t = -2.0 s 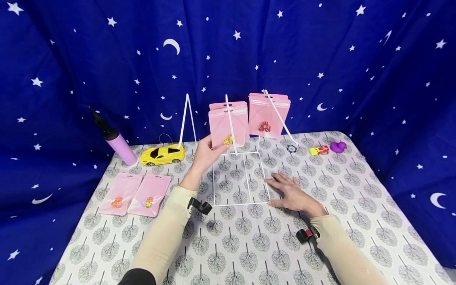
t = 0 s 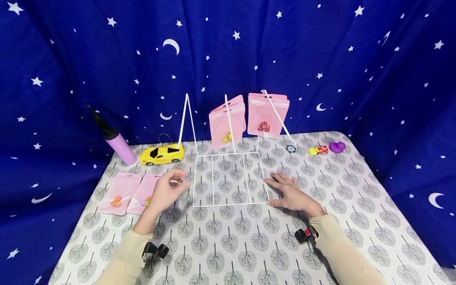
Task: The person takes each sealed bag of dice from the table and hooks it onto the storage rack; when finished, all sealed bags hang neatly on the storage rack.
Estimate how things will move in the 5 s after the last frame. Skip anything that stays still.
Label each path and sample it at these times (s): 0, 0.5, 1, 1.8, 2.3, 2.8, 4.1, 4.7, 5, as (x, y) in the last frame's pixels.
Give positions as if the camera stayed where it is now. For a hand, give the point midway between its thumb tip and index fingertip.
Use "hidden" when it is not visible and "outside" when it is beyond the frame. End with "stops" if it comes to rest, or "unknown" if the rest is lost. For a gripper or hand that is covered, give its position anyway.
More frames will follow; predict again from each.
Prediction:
pink bag of purple and yellow dice: (146, 193) (146, 193) (150, 195) (150, 194) (151, 195) (152, 196) (156, 194) (162, 189) (170, 188)
left hand: (195, 179) (178, 183) (161, 187) (156, 193) (155, 194) (155, 192) (159, 191) (165, 189) (172, 188)

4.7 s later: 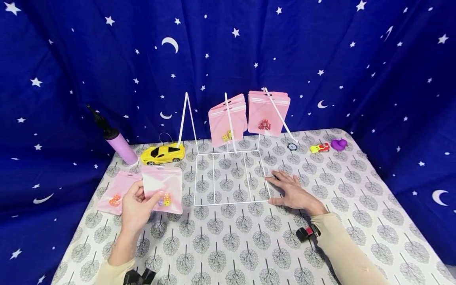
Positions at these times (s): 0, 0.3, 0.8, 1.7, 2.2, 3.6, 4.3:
pink bag of purple and yellow dice: (162, 189) (170, 188) (180, 183) (184, 173) (184, 168) (185, 146) (186, 136)
left hand: (166, 188) (172, 187) (180, 184) (185, 174) (185, 169) (189, 145) (192, 135)

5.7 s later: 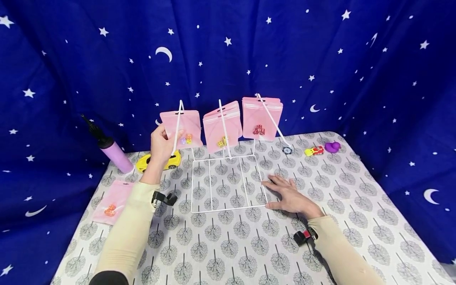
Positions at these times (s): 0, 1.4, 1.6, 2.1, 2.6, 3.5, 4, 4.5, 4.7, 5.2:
left hand: (188, 129) (180, 154) (174, 161) (162, 171) (145, 180) (128, 191) (125, 192) (122, 193) stops

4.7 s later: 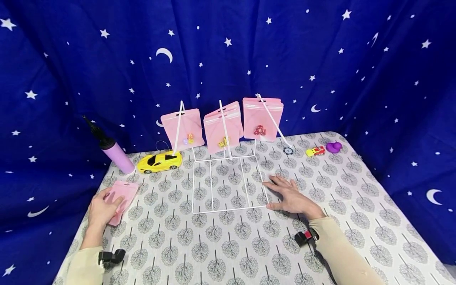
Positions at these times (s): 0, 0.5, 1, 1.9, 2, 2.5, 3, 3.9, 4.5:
pink bag of orange dice: (120, 202) (122, 203) (122, 204) (120, 205) (121, 206) (127, 204) (134, 198) (149, 192) (161, 189)
left hand: (123, 193) (123, 195) (122, 198) (119, 198) (121, 198) (126, 197) (133, 192) (150, 184) (162, 182)

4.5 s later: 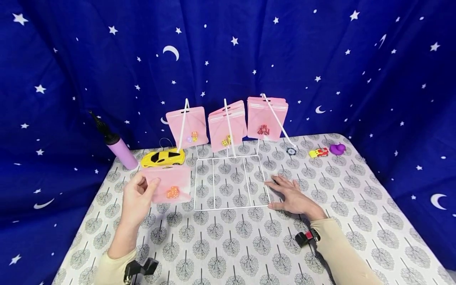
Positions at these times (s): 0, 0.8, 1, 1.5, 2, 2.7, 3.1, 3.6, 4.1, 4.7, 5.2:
pink bag of orange dice: (167, 184) (178, 179) (179, 178) (180, 174) (183, 174) (183, 167) (184, 160) (185, 150) (186, 142) (187, 137) (187, 135)
left hand: (166, 178) (175, 174) (175, 171) (176, 167) (178, 165) (181, 160) (181, 154) (182, 145) (184, 136) (185, 131) (185, 132)

